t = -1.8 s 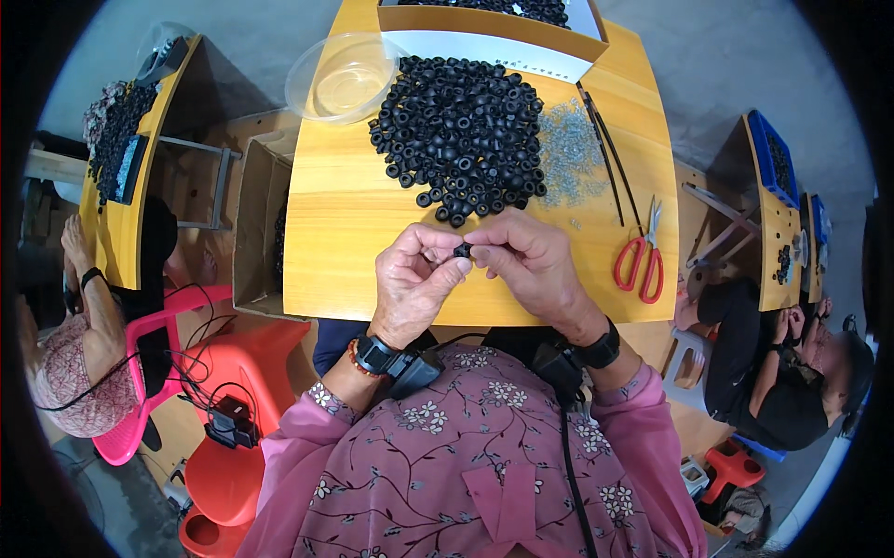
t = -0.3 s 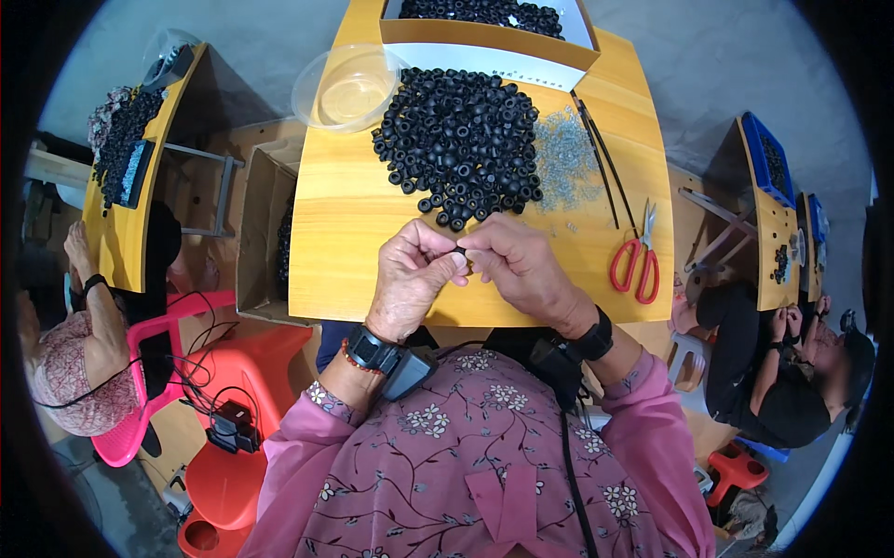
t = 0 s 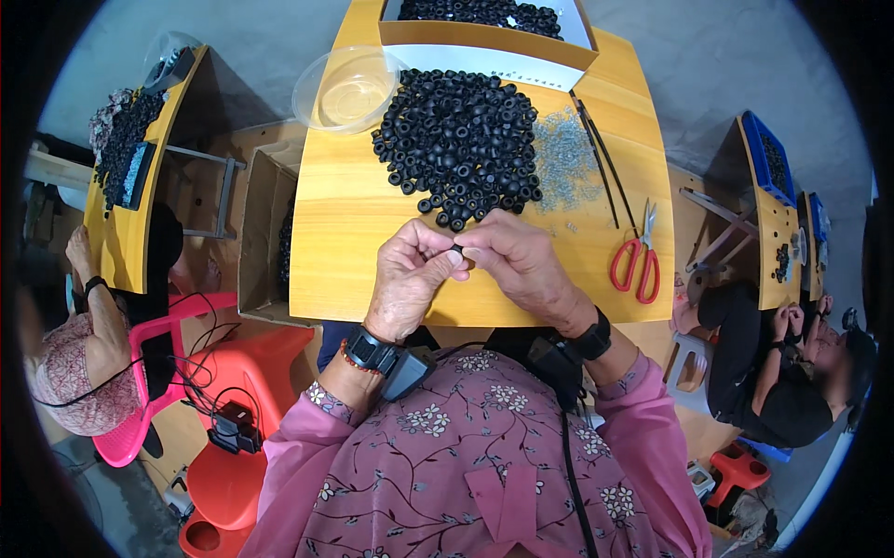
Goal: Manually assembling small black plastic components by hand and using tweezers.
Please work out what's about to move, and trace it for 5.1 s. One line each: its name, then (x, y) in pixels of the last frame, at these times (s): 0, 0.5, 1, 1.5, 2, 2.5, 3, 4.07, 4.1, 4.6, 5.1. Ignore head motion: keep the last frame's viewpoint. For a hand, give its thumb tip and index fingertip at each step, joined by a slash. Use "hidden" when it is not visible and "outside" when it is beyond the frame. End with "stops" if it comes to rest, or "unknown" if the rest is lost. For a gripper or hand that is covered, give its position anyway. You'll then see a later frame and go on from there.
left hand: (456, 251)/(446, 246) (454, 253)/(443, 247) (447, 251)/(434, 246) (447, 249)/(438, 237) (455, 249)/(455, 255) (449, 246)/(452, 249) (259, 252)/(248, 244) (459, 265)/(463, 255) (460, 264)/(463, 256) (452, 254)/(447, 250) (457, 273)/(459, 260)
right hand: (471, 251)/(466, 242) (469, 253)/(460, 239) (462, 263)/(454, 233) (456, 262)/(456, 234) (461, 265)/(465, 245) (457, 267)/(459, 249) (486, 250)/(483, 233) (549, 254)/(545, 243) (568, 247)/(565, 237) (612, 233)/(612, 226) (491, 269)/(487, 262)

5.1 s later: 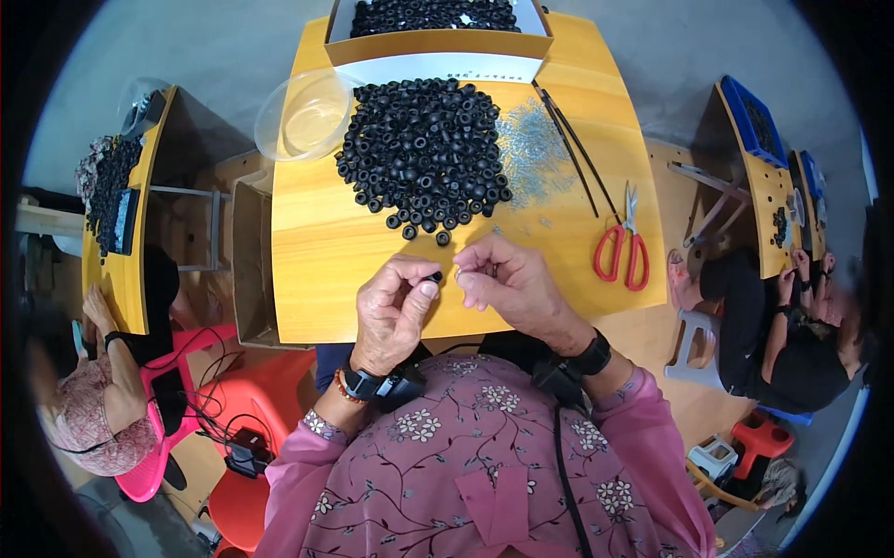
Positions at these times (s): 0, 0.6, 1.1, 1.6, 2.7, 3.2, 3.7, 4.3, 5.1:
black plastic ring cap: (434, 278) (428, 273) (424, 269) (426, 276) (422, 271) (413, 266) stops
small black plastic insert: hidden hidden hidden hidden hidden (441, 251) (438, 255) (420, 264) (421, 263)
left hand: (432, 285)/(432, 272) (430, 281)/(423, 270) (426, 278)/(420, 266) (428, 281)/(419, 270) (418, 277)/(415, 266) (412, 271)/(410, 257) (417, 273)/(410, 252) stops
right hand: (464, 278)/(461, 270) (440, 271)/(435, 262) (443, 274)/(435, 266) (438, 217)/(424, 209) (430, 219)/(429, 219) (453, 253)/(439, 239) (445, 262)/(440, 247) (431, 268)/(426, 257) (436, 267)/(431, 256)

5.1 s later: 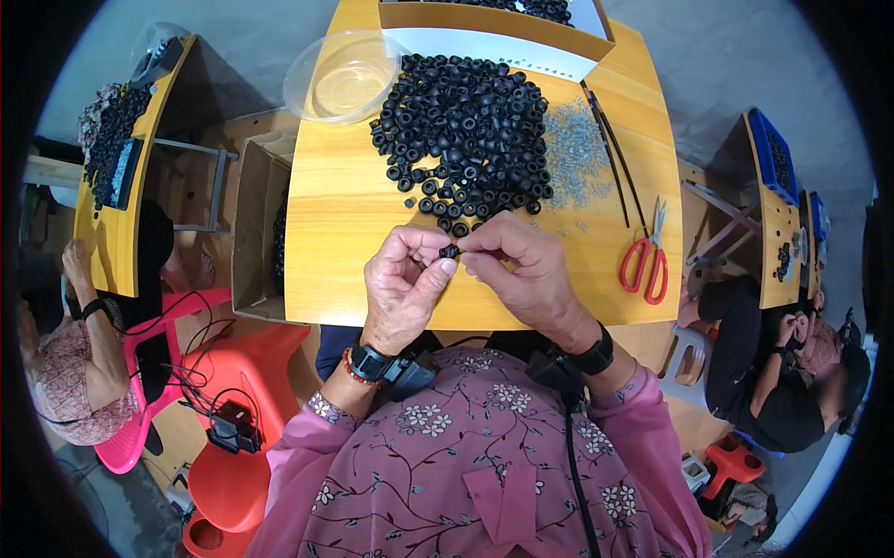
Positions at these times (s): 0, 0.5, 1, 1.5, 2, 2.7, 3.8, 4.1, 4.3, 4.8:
black plastic ring cap: (448, 252) (448, 253) (449, 255) (452, 260) (455, 254) (462, 257) (469, 255) (470, 262) stops
small black plastic insert: (455, 251) (463, 245) (457, 253) (454, 257) (456, 252) (462, 256) (469, 260) stops
left hand: (453, 263)/(443, 242) (455, 265)/(441, 246) (457, 266)/(439, 247) (460, 272)/(442, 255) (462, 261)/(449, 248) (464, 262)/(459, 246) (461, 255)/(467, 249) (458, 253)/(468, 247) (452, 260)/(466, 257) (455, 256)/(465, 263)
right hand: (470, 257)/(467, 245) (471, 254)/(467, 240) (469, 258)/(467, 248) (469, 260)/(465, 252) (472, 256)/(466, 247) (480, 257)/(470, 249) (469, 288)/(466, 243) stops

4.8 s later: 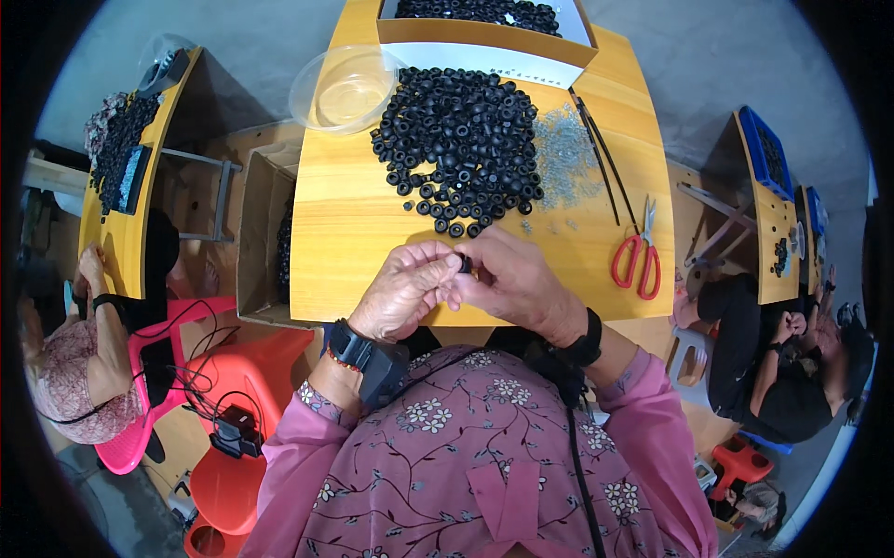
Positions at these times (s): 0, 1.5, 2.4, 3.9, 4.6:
black plastic ring cap: (440, 226) (440, 226) (440, 226) (465, 272) (465, 271)
left hand: (451, 254)/(460, 261) (446, 258)/(455, 263) (253, 240)/(236, 233) (465, 278)/(459, 269) (464, 277)/(458, 268)
right hand: (462, 280)/(461, 253) (457, 287)/(462, 260) (449, 237)/(456, 235) (596, 209)/(594, 204) (597, 209)/(597, 204)

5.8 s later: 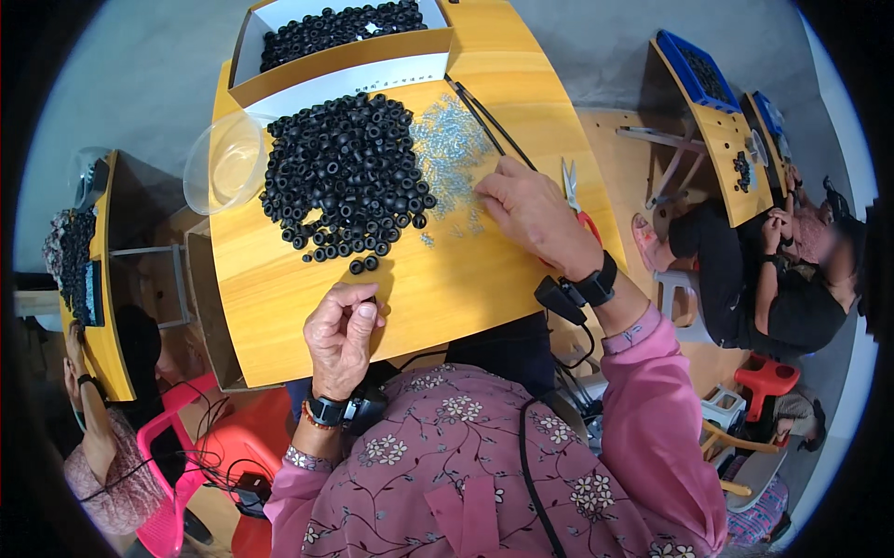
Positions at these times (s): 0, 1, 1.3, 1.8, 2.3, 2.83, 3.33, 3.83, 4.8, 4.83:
black plastic ring cap: (372, 300) (371, 299) (367, 294) (363, 295) (312, 300) (324, 296) (364, 291) stops
small black plastic insert: (306, 258) (306, 258) (306, 258) (306, 258) (341, 272) (386, 290) (395, 280) (376, 282) (363, 292) (363, 292)
left hand: (372, 304)/(375, 290) (381, 308)/(368, 292) (373, 304)/(361, 289) (371, 301)/(360, 287) (320, 305)/(307, 296) (332, 303)/(319, 287) (369, 298)/(363, 280) (361, 299)/(358, 281) (365, 299)/(361, 288) (365, 299)/(360, 289)
right hand: (490, 199)/(488, 190) (397, 308)/(378, 297) (383, 298)/(366, 291) (378, 301)/(366, 299) (320, 258)/(320, 249) (393, 293)/(384, 283) (406, 288)/(401, 276) (388, 288)/(380, 277) (381, 291)/(371, 285) (380, 292)/(370, 287)

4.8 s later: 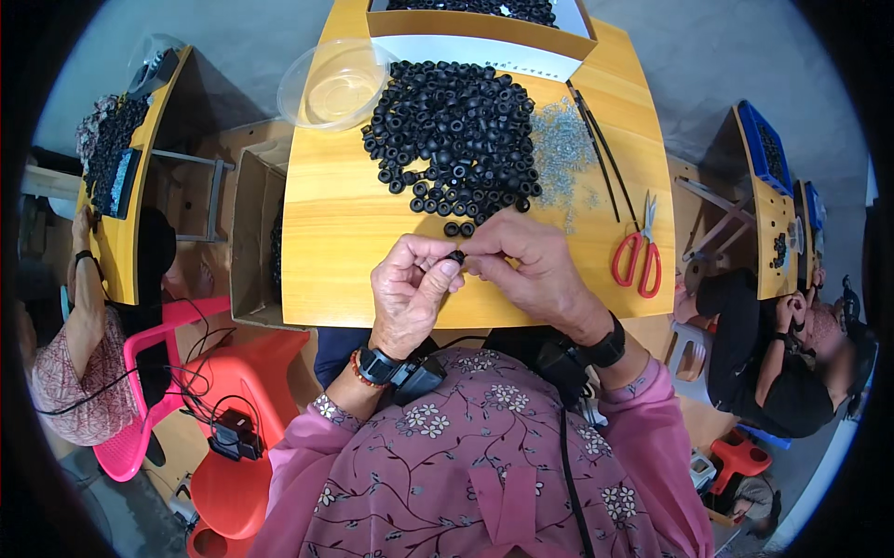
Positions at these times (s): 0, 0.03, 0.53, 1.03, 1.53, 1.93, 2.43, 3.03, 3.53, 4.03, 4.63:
black plastic ring cap: (455, 258) (456, 258) (453, 255) (464, 271) (469, 275) (469, 277) (474, 281) (469, 267) stops
small black plastic insert: (461, 255) (461, 255) (456, 253) (463, 263) (471, 273) (471, 276) (475, 280) (470, 265) stops
left hand: (453, 263)/(450, 251) (452, 263)/(450, 251) (452, 257)/(449, 243) (456, 267)/(458, 261) (459, 273)/(465, 260) (457, 272)/(467, 260) (461, 272)/(470, 262) (457, 257)/(466, 250) (455, 259)/(466, 252) (461, 259)/(471, 259) (458, 258)/(460, 263)
right hand: (478, 259)/(471, 250) (477, 260)/(470, 251) (475, 263)/(467, 259) (483, 271)/(479, 271) (483, 271)/(481, 269) (482, 272)/(480, 268) (485, 274)/(477, 270) (467, 288)/(474, 261) (470, 282)/(488, 262) (476, 281)/(493, 263) (468, 281)/(487, 266)

